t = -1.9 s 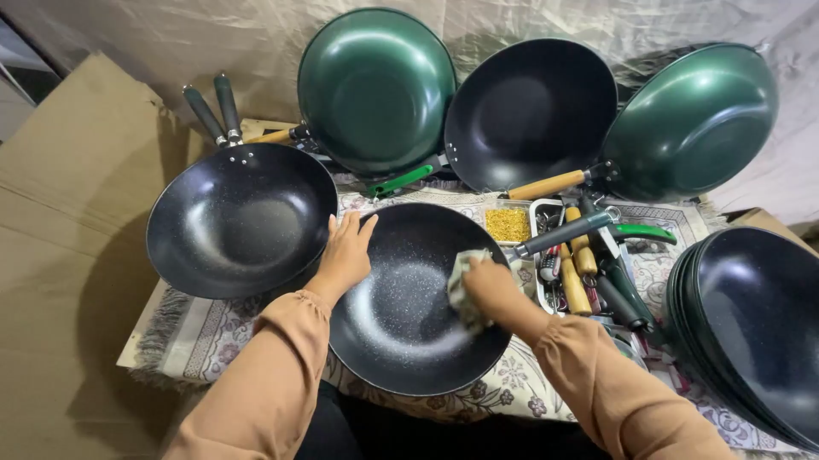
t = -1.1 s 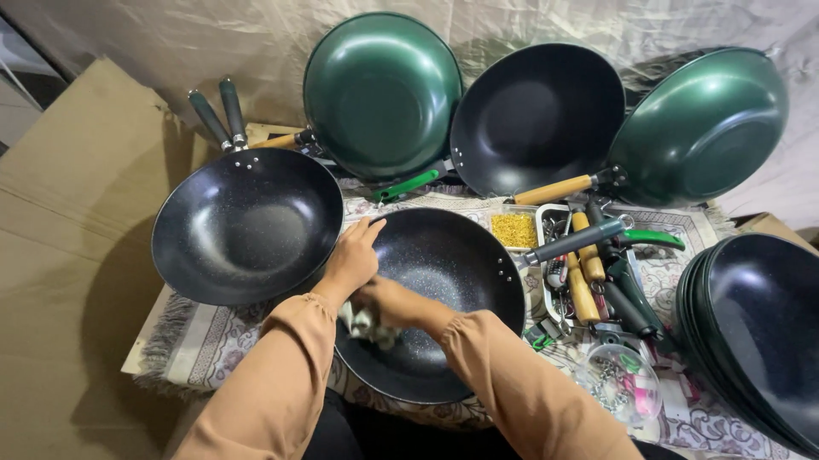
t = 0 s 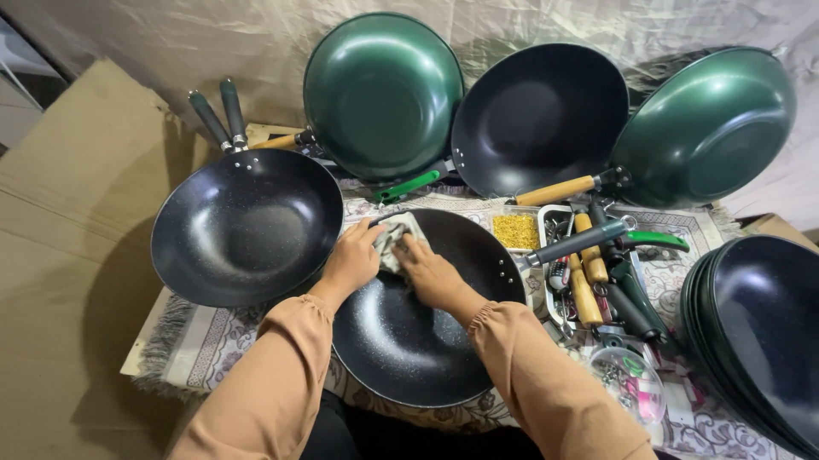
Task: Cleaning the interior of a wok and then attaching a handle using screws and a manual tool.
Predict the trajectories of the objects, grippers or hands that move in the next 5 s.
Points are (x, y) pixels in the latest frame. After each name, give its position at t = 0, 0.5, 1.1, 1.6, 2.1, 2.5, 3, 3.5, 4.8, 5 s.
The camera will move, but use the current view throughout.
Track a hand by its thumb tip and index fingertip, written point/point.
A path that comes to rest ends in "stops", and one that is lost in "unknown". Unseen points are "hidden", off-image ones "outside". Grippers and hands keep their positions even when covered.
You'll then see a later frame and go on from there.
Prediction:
crumpled off-white cleaning cloth: (398, 243) (365, 309) (473, 321) (485, 262) (429, 342) (469, 249) (380, 245) (434, 364) (457, 354) (482, 315)
left hand: (372, 246)/(386, 226) (372, 246)/(386, 225) (372, 246)/(386, 226) (372, 247)/(385, 227) (371, 249)/(384, 228) (372, 248)/(384, 226) (380, 243)/(387, 203) (378, 245)/(382, 210) (380, 247)/(386, 217) (378, 247)/(385, 217)
right hand: (411, 280)/(395, 251) (390, 349)/(362, 322) (487, 341)/(488, 337) (489, 277)/(489, 276) (445, 363)/(417, 338) (469, 266)/(464, 258) (379, 293)/(364, 251) (432, 386)/(416, 368) (466, 379)/(459, 369) (496, 348)/(497, 333)

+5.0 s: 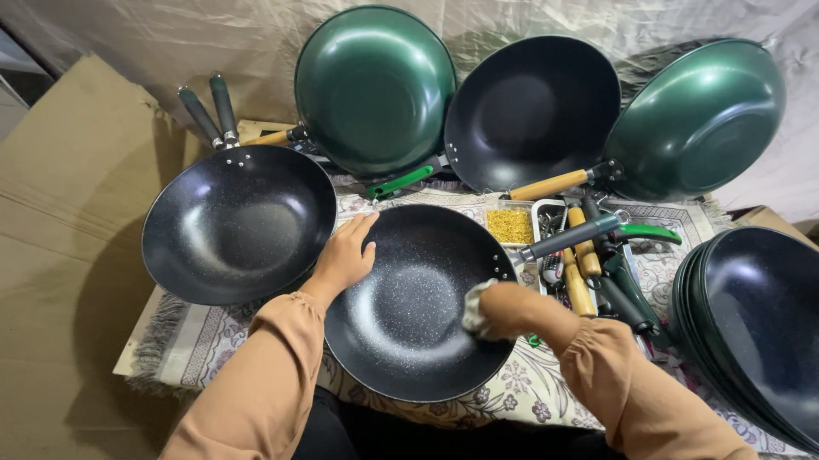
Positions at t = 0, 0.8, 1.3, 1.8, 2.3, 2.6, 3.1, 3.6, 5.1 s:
crumpled off-white cleaning cloth: (477, 310) (512, 247) (559, 243) (605, 219) (514, 248) (542, 246) (612, 216) (613, 216) (468, 297)
right hand: (490, 343)/(492, 327) (529, 264)/(520, 253) (572, 242)/(561, 239) (629, 234)/(614, 215) (546, 258)/(522, 254) (568, 246)/(547, 241) (608, 209)/(618, 208) (630, 216)/(630, 211) (455, 311)/(458, 314)

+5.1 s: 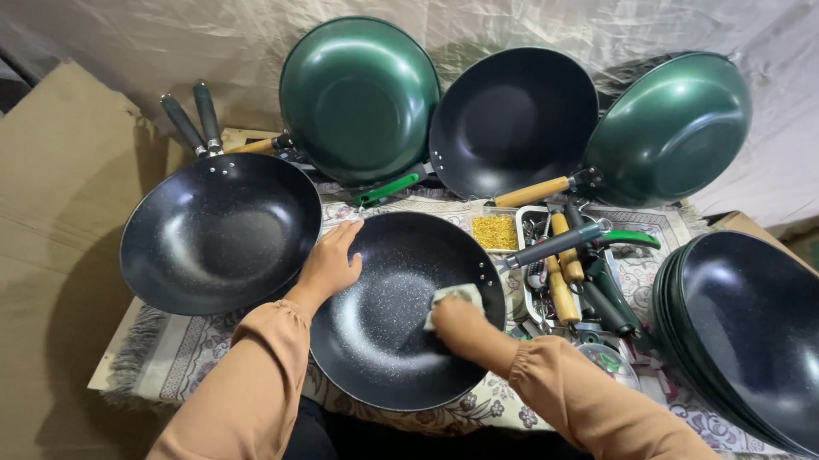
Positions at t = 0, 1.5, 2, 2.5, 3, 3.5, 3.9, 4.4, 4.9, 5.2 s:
crumpled off-white cleaning cloth: (454, 304) (431, 292) (382, 357) (425, 288) (428, 327) (518, 260) (603, 232) (597, 233) (628, 219) (609, 234)
left hand: (357, 256)/(362, 222) (356, 250)/(362, 222) (398, 294)/(422, 263) (423, 323)/(427, 283) (402, 323)/(400, 278) (402, 334)/(393, 278) stops
right hand: (442, 318)/(445, 321) (440, 311)/(427, 289) (401, 365)/(375, 329) (426, 334)/(429, 307) (438, 341)/(423, 318) (536, 262)/(505, 251) (616, 225)/(603, 206) (608, 223)/(604, 204) (633, 216)/(641, 194) (603, 226)/(609, 209)

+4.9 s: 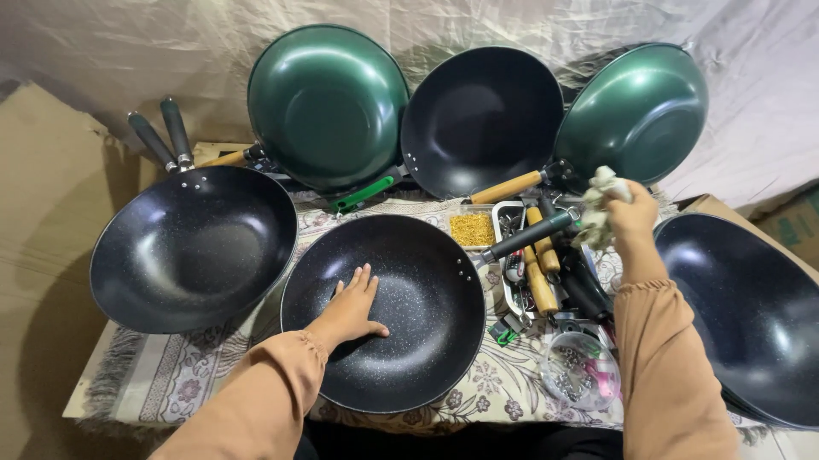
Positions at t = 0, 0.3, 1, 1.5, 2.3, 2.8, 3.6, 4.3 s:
crumpled off-white cleaning cloth: (599, 207) (580, 223) (569, 220) (596, 207) (540, 213) (432, 286) (422, 299) (427, 327)
left hand: (386, 336)/(374, 280) (385, 335)/(373, 280) (383, 335)/(372, 279) (385, 333)/(373, 279) (386, 333)/(374, 278) (385, 332)/(374, 278) (401, 320)/(426, 300) (422, 352)/(432, 323)
right hand: (603, 204)/(609, 182) (574, 216)/(579, 198) (578, 213)/(574, 199) (601, 200)/(608, 190) (550, 216)/(546, 203) (446, 294)/(433, 278) (502, 260)/(496, 252) (498, 267)/(494, 254)

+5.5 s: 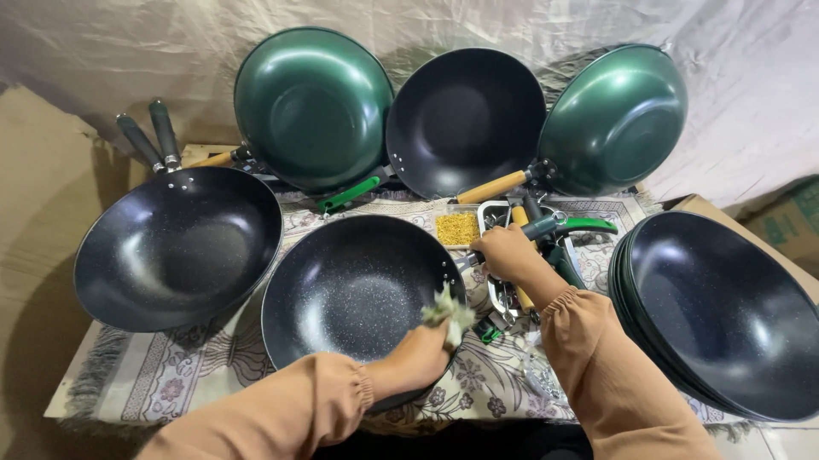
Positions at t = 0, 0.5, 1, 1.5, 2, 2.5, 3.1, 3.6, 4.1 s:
crumpled off-white cleaning cloth: (449, 314) (460, 268) (409, 357) (353, 276) (408, 354) (448, 295) (446, 302) (412, 299) (425, 343)
left hand: (435, 354)/(454, 334) (463, 304)/(463, 267) (379, 369)/(400, 356) (340, 292)/(354, 273) (396, 386)/(390, 393) (444, 332)/(457, 318) (434, 330)/(438, 326) (411, 299)/(405, 283) (379, 322)/(376, 297)
right hand: (488, 268)/(486, 261) (497, 251)/(490, 260) (488, 272)/(480, 259) (489, 276)/(479, 257) (492, 269)/(486, 263) (492, 272)/(490, 265) (492, 279)/(482, 261) (416, 346)/(401, 289) (435, 347)/(424, 333)

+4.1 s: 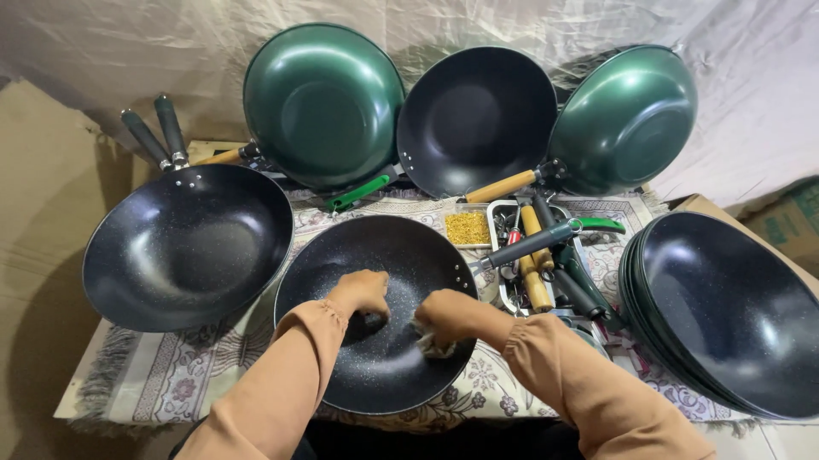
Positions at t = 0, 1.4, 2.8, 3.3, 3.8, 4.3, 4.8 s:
black speckled wok with green exterior and grey handle: (376, 314) (374, 315) (394, 278) (430, 260) (405, 246) (410, 242) (409, 252)
crumpled off-white cleaning cloth: (433, 339) (533, 244) (786, 107) (569, 142) (455, 200) (502, 166) (423, 231)
left hand: (388, 317)/(384, 293) (482, 322)/(465, 296) (435, 251)/(434, 254) (426, 228)/(414, 241) (381, 187)/(389, 194) (393, 187)/(387, 194) (398, 206)/(392, 208)
right hand: (443, 342)/(432, 328) (547, 259)/(528, 230) outside (584, 139)/(615, 73) (454, 229)/(442, 188) (514, 167)/(499, 187) (415, 277)/(412, 228)

